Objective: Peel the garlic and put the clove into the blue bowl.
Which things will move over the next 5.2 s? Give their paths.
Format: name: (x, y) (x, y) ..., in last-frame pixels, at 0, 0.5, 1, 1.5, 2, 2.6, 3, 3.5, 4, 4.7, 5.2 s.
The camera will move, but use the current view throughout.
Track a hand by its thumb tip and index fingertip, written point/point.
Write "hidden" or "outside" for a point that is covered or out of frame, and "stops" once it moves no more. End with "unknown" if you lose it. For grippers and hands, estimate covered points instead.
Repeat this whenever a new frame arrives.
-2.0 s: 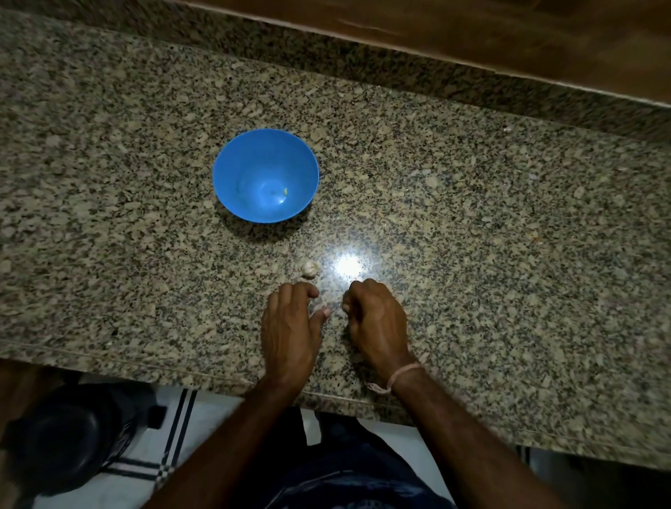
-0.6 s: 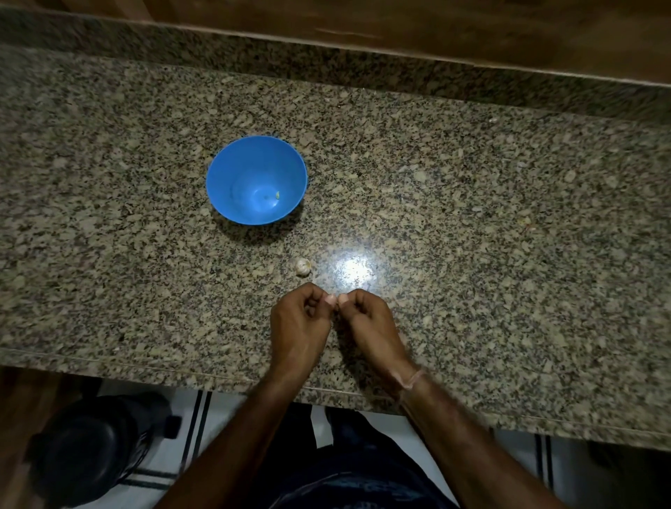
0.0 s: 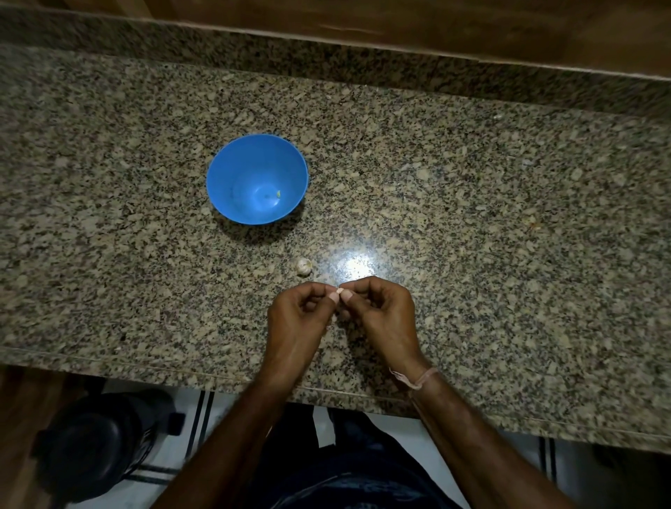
garlic clove: (339, 292) (343, 291) (354, 300) (353, 293) (349, 300) (353, 296) (347, 303) (348, 303) (341, 304) stops
left hand: (334, 293)/(340, 294) (343, 290)/(343, 296) (353, 309)/(352, 310) (351, 290)/(350, 291) (342, 300)/(348, 300) (330, 300)/(341, 300) (342, 304)/(345, 303) (342, 302)/(344, 304) (335, 296)/(337, 302) (336, 297)/(342, 313) (335, 290)/(341, 308)
right hand: (345, 293)/(343, 290) (349, 291)/(345, 291) (354, 292)/(346, 299) (352, 288)/(352, 307) (356, 293)/(354, 307) (355, 287)/(350, 307) (350, 293)/(349, 317) (348, 299)/(350, 320) (343, 301)/(344, 317) stops

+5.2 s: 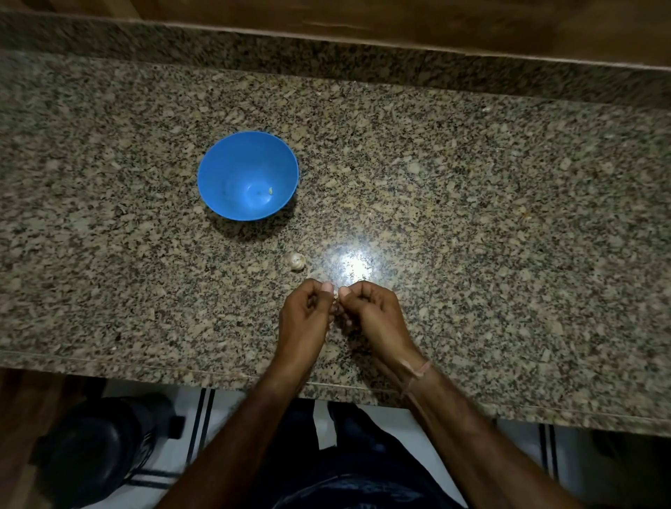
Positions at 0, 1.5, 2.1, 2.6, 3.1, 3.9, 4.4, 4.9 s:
garlic clove: (335, 293) (343, 292) (341, 289) (340, 295) (340, 296) (343, 294) (326, 290) (307, 290)
left hand: (328, 283)/(335, 301) (330, 294)/(335, 291) (335, 286)/(337, 293) (333, 288)/(344, 308) (334, 285)/(344, 309) (326, 295)/(330, 293) (320, 285)/(324, 288) (282, 298)/(276, 282)
right hand: (339, 289)/(339, 305) (348, 291)/(344, 296) (345, 291)/(343, 290) (346, 292)/(342, 294) (344, 292)/(340, 293) (348, 292)/(346, 290) (329, 290)/(328, 290) (353, 300)/(353, 280)

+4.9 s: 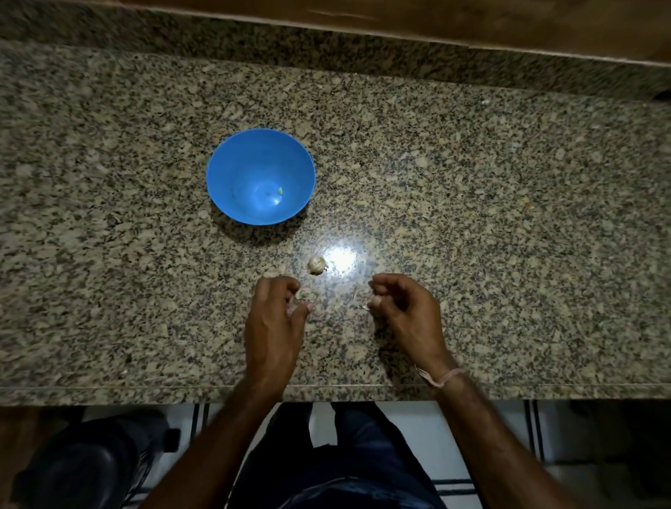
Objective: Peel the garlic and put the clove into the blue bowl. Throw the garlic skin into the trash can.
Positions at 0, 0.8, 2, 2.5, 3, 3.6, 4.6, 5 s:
garlic clove: (332, 293) (298, 294) stops
garlic skin scraps: (366, 306) hidden (253, 381) outside outside hidden hidden hidden
left hand: (307, 303)/(301, 287) (367, 302)/(367, 309) (249, 379)/(249, 386) outside outside outside outside/(41, 500) outside
right hand: (378, 299)/(376, 279) (404, 304)/(397, 286) (261, 378)/(261, 379) outside outside (75, 486)/(75, 484) (58, 493)/(73, 489) outside/(35, 508)

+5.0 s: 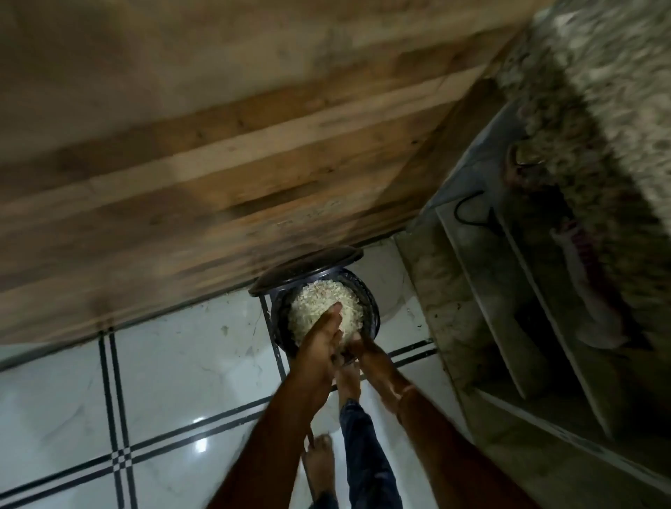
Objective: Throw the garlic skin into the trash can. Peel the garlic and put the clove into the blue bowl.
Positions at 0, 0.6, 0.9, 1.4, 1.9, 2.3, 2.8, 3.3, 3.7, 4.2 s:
left hand: (340, 308)/(343, 305) outside unknown
right hand: (354, 335)/(350, 334) outside unknown

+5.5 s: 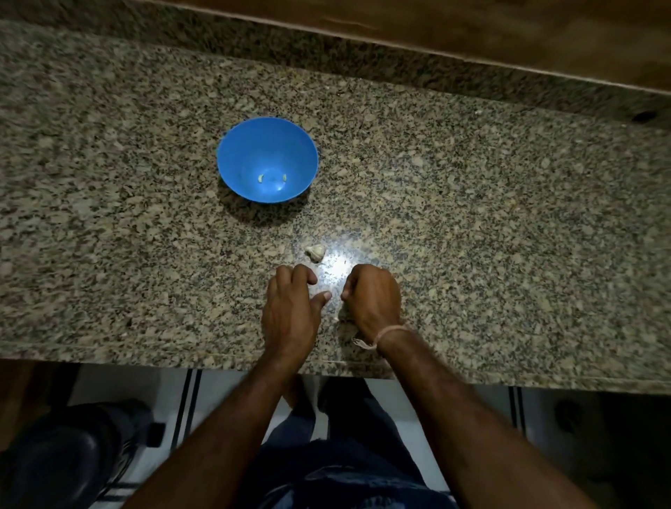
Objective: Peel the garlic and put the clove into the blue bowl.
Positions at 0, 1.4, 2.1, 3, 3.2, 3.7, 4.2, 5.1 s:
garlic clove: hidden (348, 277) (353, 281) (347, 294) (342, 298) (343, 299) (344, 292) (356, 285)
left hand: (326, 292)/(312, 282) (343, 277)/(353, 289) (352, 275)/(345, 289) (339, 286)/(341, 293) (333, 294)/(332, 289) (335, 299)/(327, 288) (338, 291)/(342, 293) (352, 283)/(352, 283)
right hand: (352, 292)/(347, 294) (355, 277)/(353, 279) (358, 273)/(364, 293) (348, 296)/(348, 297) (349, 296)/(349, 297) (352, 295)/(347, 299) (347, 296)/(347, 297) (362, 280)/(360, 283)

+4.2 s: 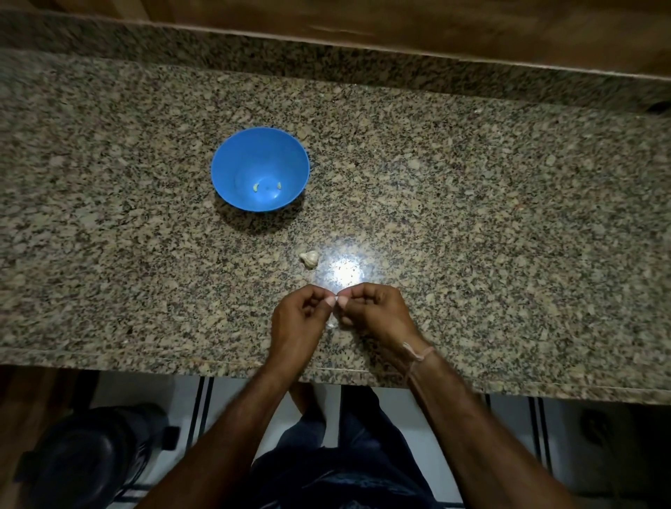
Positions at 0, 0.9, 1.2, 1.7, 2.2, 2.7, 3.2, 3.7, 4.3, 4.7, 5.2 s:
garlic clove: (337, 299) (346, 291) (344, 291) (346, 288) (356, 283) (348, 286) (345, 289) (345, 285) stops
left hand: (331, 297)/(334, 299) (341, 290)/(342, 290) (336, 286)/(338, 288) (337, 285)/(341, 287) (338, 300)/(337, 308) (344, 285)/(348, 289) (340, 288)/(340, 287) (339, 287)/(342, 286) (335, 284)/(340, 281) (340, 281)/(346, 284) (335, 276)/(344, 281)
right hand: (340, 303)/(341, 304) (353, 286)/(350, 289) (350, 285)/(347, 290) (351, 285)/(346, 296) (354, 283)/(353, 294) (354, 284)/(351, 288) (347, 286)/(348, 290) (349, 284)/(348, 287) (349, 282)/(347, 286) (348, 277)/(348, 279) (346, 284)/(347, 285)

